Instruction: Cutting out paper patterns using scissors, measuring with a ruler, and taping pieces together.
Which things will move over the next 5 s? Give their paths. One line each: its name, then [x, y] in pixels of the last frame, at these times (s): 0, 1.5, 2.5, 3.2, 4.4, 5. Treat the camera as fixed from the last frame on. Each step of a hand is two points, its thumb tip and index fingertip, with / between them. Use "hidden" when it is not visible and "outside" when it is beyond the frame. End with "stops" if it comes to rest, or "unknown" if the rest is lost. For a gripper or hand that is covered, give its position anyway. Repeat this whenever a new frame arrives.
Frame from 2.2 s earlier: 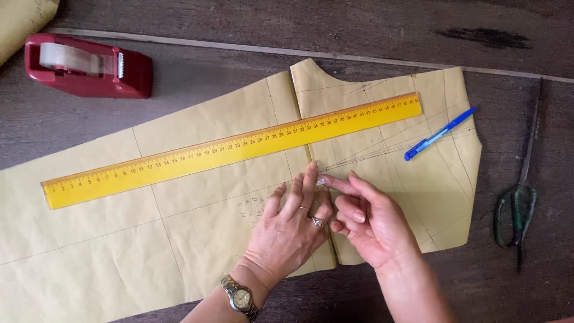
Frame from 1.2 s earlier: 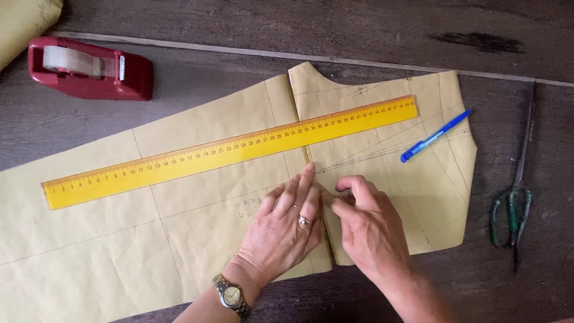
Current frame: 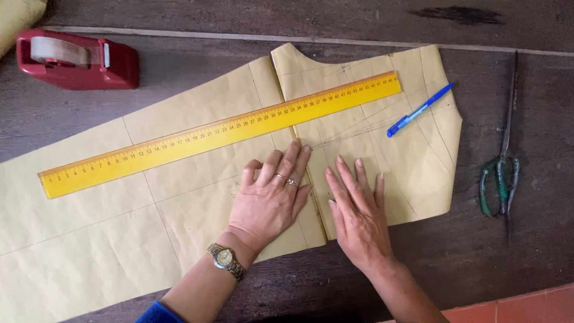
left hand: [310, 188]/[307, 148] [323, 240]/[322, 177] [326, 248]/[339, 199] [326, 244]/[339, 201] [323, 244]/[338, 206] [317, 211]/[326, 185]
right hand: [332, 201]/[328, 171] [323, 207]/[323, 171] [333, 232]/[337, 212] [337, 205]/[325, 188] [271, 134]/[250, 112] [84, 57]/[102, 66]

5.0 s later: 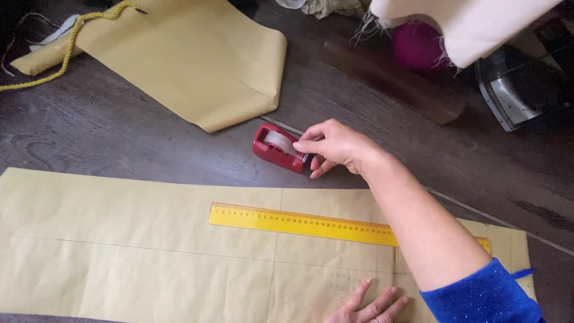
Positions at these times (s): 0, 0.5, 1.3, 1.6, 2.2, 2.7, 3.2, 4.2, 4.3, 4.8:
short piece of clear tape: hidden hidden hidden hidden [319, 159] [378, 178] [425, 303] [417, 319] stops
left hand: outside/[411, 305] outside/[413, 322] [305, 212]/[313, 204] [265, 156]/[276, 119] [266, 155]/[274, 119] [269, 146]/[293, 110] outside/[386, 299] outside outside outside
right hand: [294, 146]/[295, 152] [292, 147]/[297, 150] [289, 141]/[296, 149] [289, 143]/[297, 146] [324, 163]/[330, 164] [393, 194]/[382, 196] [449, 315]/[434, 307] [438, 321]/[422, 317] stops

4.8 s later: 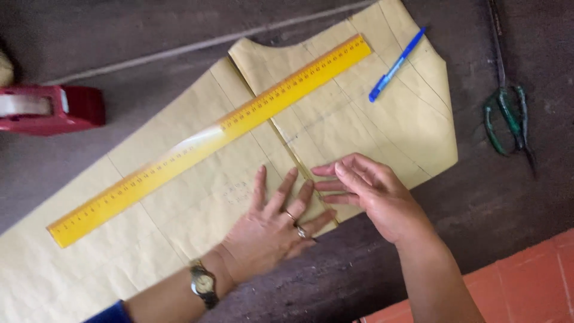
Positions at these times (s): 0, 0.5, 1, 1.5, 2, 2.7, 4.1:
left hand: [312, 247]/[337, 211] [311, 246]/[332, 215] [286, 137]/[294, 136] [299, 140]/[301, 141] [307, 175]/[298, 177] [301, 152]/[297, 153] [296, 177]/[304, 148]
right hand: [334, 168]/[321, 174] [323, 175]/[309, 179] [327, 181]/[318, 184] [326, 202]/[317, 199] [325, 201]/[319, 199] [322, 181]/[311, 179] [314, 191]/[331, 177]

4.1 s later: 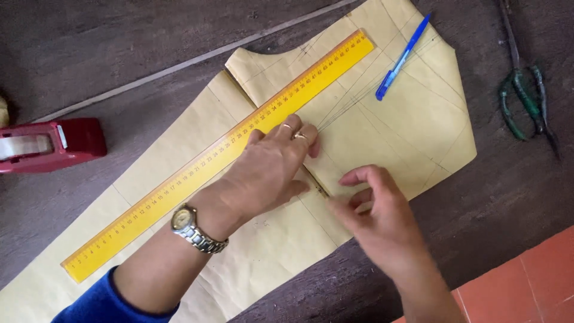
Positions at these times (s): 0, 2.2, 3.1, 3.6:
short piece of clear tape: hidden [378, 174] [407, 155] [378, 172]
left hand: [306, 190]/[312, 159] [234, 178]/[224, 145] [320, 208]/[317, 162] [326, 217]/[343, 206]
right hand: [327, 204]/[342, 186] [402, 196]/[390, 177] [406, 181]/[401, 154] [385, 200]/[373, 173]

